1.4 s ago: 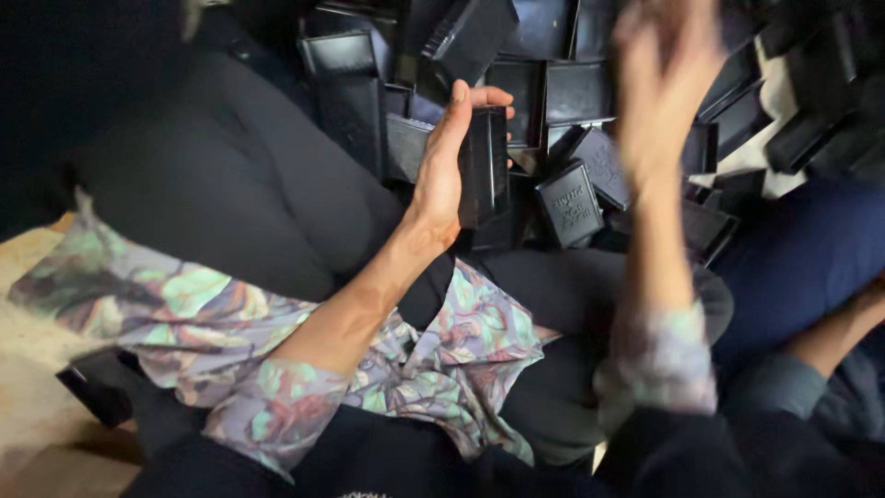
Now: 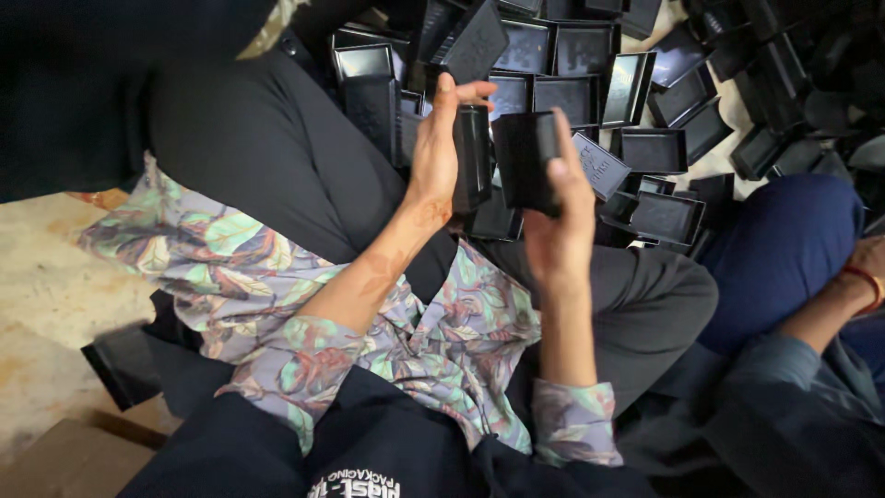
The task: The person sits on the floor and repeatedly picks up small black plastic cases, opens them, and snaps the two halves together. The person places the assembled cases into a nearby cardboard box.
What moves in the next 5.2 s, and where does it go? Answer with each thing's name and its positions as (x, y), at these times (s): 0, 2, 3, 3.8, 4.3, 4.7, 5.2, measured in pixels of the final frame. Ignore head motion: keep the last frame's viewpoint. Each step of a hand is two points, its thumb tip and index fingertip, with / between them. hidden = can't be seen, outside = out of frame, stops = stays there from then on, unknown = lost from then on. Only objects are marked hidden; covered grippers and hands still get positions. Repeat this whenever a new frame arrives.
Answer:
black plastic case half: (470, 158) (460, 342) stops
ribbed black plastic case half: hidden hidden hidden (510, 66) (526, 100) (525, 107) (544, 95)
left hand: (439, 81)/(492, 92) (505, 264)/(501, 256) (516, 236)/(509, 257) (465, 103)/(454, 89) (528, 44)/(534, 46) (524, 50)/(531, 55) (536, 44)/(558, 51)
right hand: (556, 166)/(552, 115) (708, 492)/(743, 493) (634, 108)/(653, 75) (516, 106)/(524, 81) outside unknown

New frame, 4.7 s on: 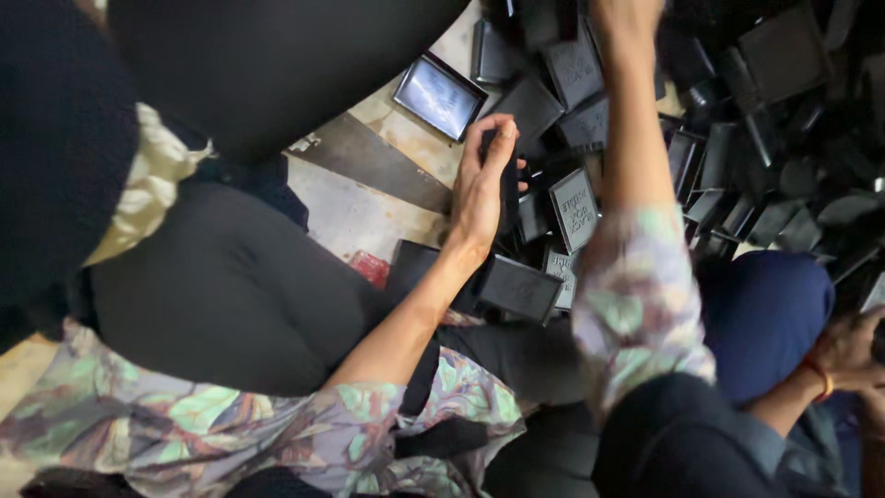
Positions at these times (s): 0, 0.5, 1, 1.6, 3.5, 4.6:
ribbed black plastic case half: (503, 180) (523, 173) (524, 180) (578, 221) (441, 247) (455, 266)
black plastic case half: hidden (539, 171) (538, 181) (586, 219) hidden hidden
black plastic case half: hidden hidden hidden hidden outside (465, 264)
left hand: (502, 128)/(509, 123) (515, 126)/(537, 125) (506, 123)/(542, 131) (572, 197)/(558, 186) (454, 231)/(434, 195) (430, 187)/(470, 199)

